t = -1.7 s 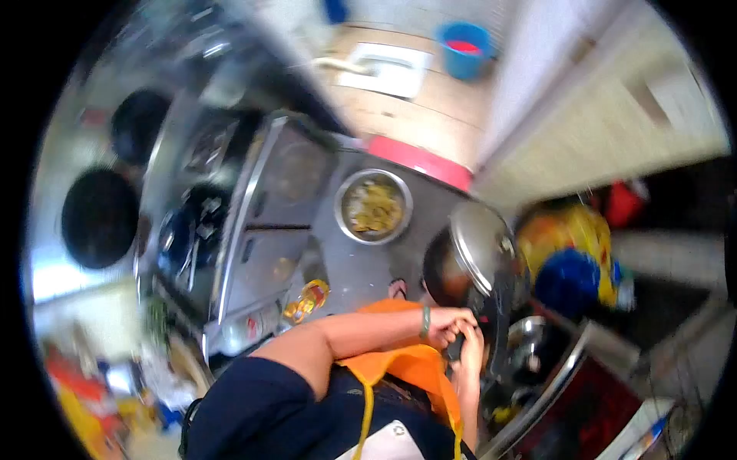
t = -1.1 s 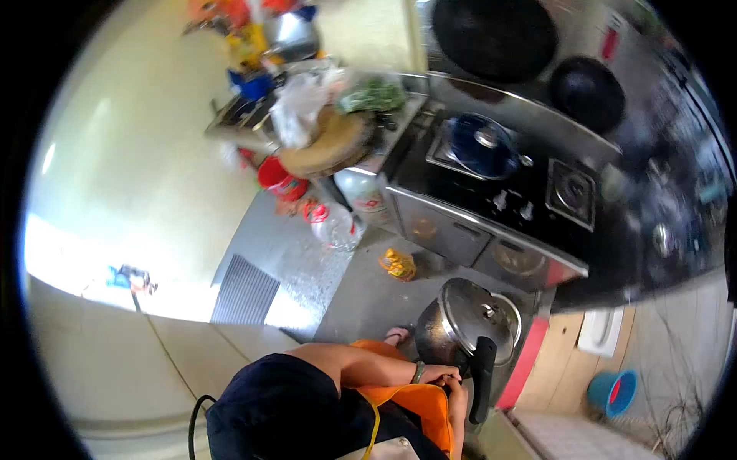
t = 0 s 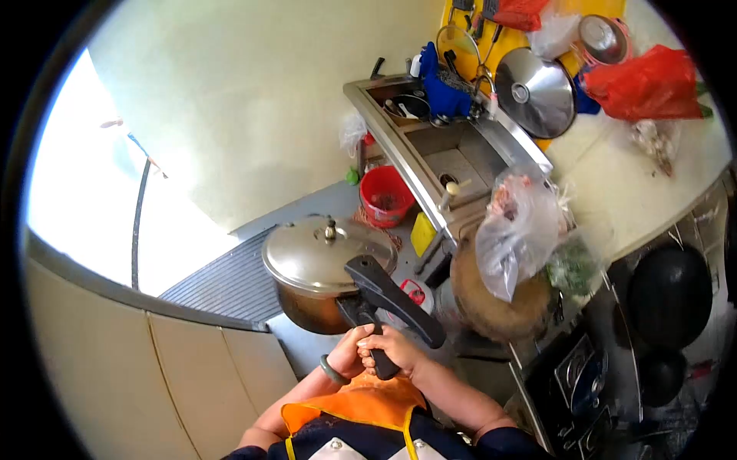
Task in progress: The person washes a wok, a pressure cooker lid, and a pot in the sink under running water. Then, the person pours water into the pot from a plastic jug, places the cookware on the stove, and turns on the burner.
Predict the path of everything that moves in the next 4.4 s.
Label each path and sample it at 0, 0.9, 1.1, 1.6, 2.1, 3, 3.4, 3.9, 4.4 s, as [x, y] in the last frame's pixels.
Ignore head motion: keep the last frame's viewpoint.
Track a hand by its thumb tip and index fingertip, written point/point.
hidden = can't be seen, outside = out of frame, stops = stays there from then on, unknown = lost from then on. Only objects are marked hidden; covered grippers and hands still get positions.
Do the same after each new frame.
steel pressure cooker with lid: [327, 271] [447, 132] [450, 139] [462, 145] [455, 142] [460, 156] [464, 150] stops
left hand: [368, 325]/[361, 347] [437, 111]/[422, 115] [446, 108]/[432, 111] [457, 116]/[444, 114] [454, 113]/[444, 110] [424, 109]/[420, 116] [429, 103]/[434, 106] [446, 91]/[449, 94] [496, 133]/[495, 137]
right hand: [363, 342]/[362, 345] [422, 100]/[421, 106] [437, 105]/[434, 111] [451, 111]/[448, 112] [450, 103]/[448, 104] [402, 108]/[409, 113] [493, 129]/[489, 133] [478, 114]/[481, 108] [501, 141]/[494, 140]

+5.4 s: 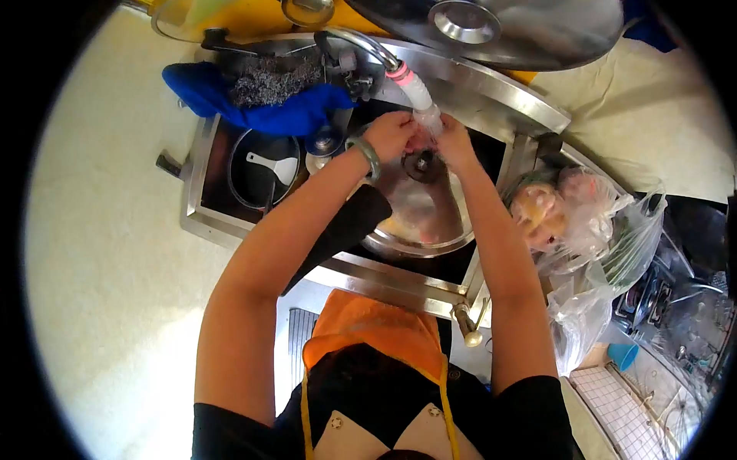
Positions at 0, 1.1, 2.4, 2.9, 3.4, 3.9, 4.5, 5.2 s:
clear bag of chopped meat pieces: [538, 214] [538, 214] [555, 246] [535, 225] [555, 235] [542, 226] stops
knotted bag of pink meat: [585, 205] [585, 205] [595, 206] [594, 219] [623, 216] [598, 226] [594, 222] [593, 223]
left hand: [417, 131]/[419, 129] [195, 222]/[197, 209] [567, 280]/[603, 255] [541, 257]/[552, 256] [564, 267]/[573, 262] [573, 187]/[561, 186] [554, 193]/[545, 185] [635, 262]/[631, 243]
right hand: [426, 127]/[423, 124] [497, 214]/[505, 206] [605, 251]/[617, 244] [638, 207]/[625, 211] [666, 222]/[651, 218] [644, 216]/[629, 219] [629, 204]/[619, 208] [651, 245]/[651, 234]

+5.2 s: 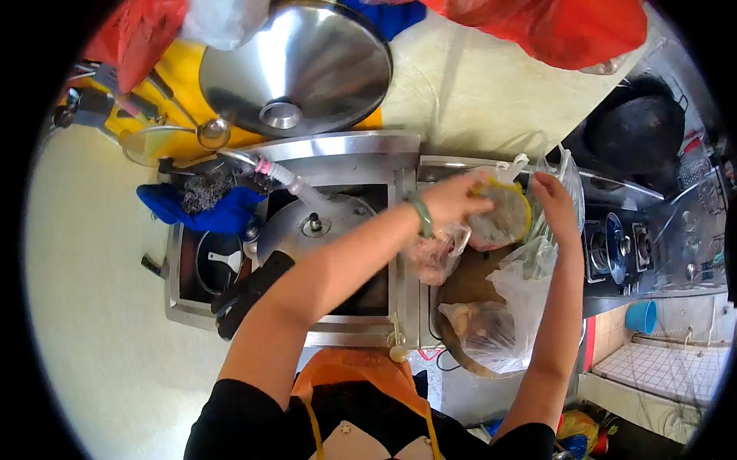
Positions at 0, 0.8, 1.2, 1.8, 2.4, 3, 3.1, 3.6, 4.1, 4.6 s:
small round yellow-rimmed container: [500, 210] [476, 270] [476, 270] [476, 270] [476, 270] [476, 270] [476, 270] hidden hidden hidden
left hand: [494, 204]/[492, 193] [302, 195]/[308, 196] [280, 202]/[287, 197] [295, 248]/[300, 237] [277, 220]/[283, 210] [270, 220]/[275, 209] [253, 231]/[259, 219] [277, 298]/[286, 277] [427, 411]/[427, 400] [452, 405]/[447, 397]
right hand: [534, 185]/[536, 177] [330, 182]/[326, 188] [299, 169]/[292, 178] [279, 196]/[286, 193] [299, 195]/[300, 189] [369, 236]/[374, 219] [384, 246]/[392, 232] [547, 419]/[551, 414] [580, 396]/[581, 391] [632, 293]/[634, 289]

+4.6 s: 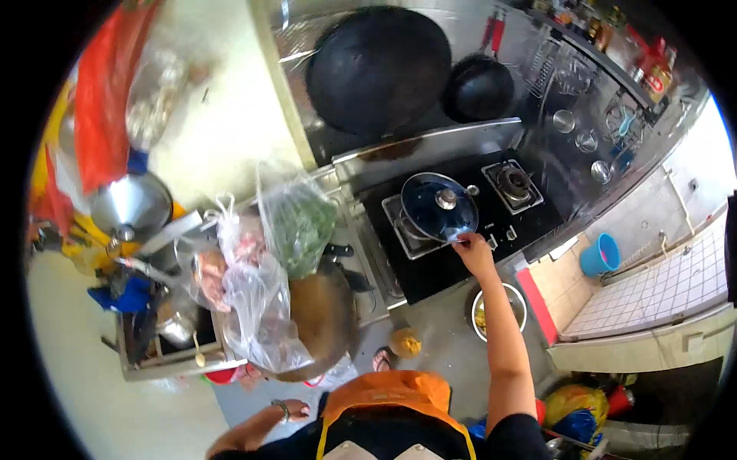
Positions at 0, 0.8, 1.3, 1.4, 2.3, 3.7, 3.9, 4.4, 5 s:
blue-tinted glass lid: [439, 207] [489, 233] [559, 435] [591, 455] hidden hidden hidden hidden hidden
left hand: [307, 419]/[307, 413] [398, 355]/[398, 350] [438, 374]/[437, 369] [466, 389]/[464, 383] [507, 388]/[506, 382] unknown
right hand: [455, 244]/[462, 237] [534, 241]/[545, 230] [570, 440]/[576, 442] outside unknown

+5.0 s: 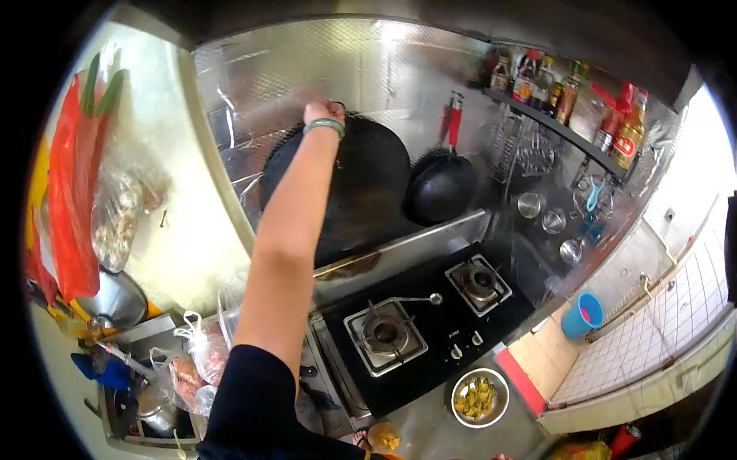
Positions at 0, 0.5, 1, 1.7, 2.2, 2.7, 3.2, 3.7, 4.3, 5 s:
large black wok: [343, 184] [344, 192] outside outside [149, 430] [156, 395] [162, 395] [166, 396] stops
left hand: [321, 101]/[320, 101] [283, 87]/[302, 94] unknown
right hand: [502, 456]/[498, 455] [488, 439]/[482, 442] [382, 459]/outside outside [153, 384]/[152, 381] [175, 346]/[173, 347] [152, 341]/[155, 335] stops

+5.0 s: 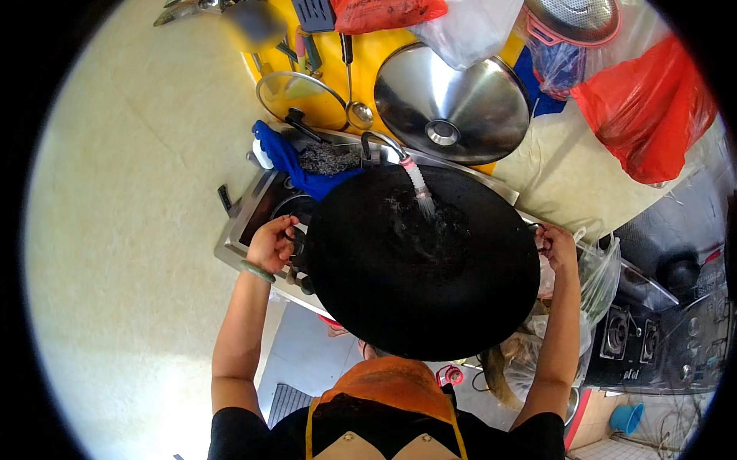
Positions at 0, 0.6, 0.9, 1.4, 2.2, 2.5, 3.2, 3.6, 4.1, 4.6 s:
large black wok: [423, 261] [424, 265] [425, 266] [426, 267] [435, 271] [435, 272] [434, 276] [434, 278] stops
left hand: [286, 218]/[293, 220] [290, 223]/[295, 226] [291, 223]/[295, 226] [293, 225]/[297, 228] [300, 229]/[304, 232] [300, 231]/[304, 234] [296, 230]/[300, 233] [294, 232]/[298, 235] [294, 233]/[299, 236] [293, 237]/[297, 241]
right hand: [547, 232]/[541, 222] [550, 231]/[543, 228] [550, 230]/[544, 230] [549, 229]/[544, 232] [554, 235]/[547, 232] [554, 237]/[547, 232] [557, 239]/[550, 234] stops

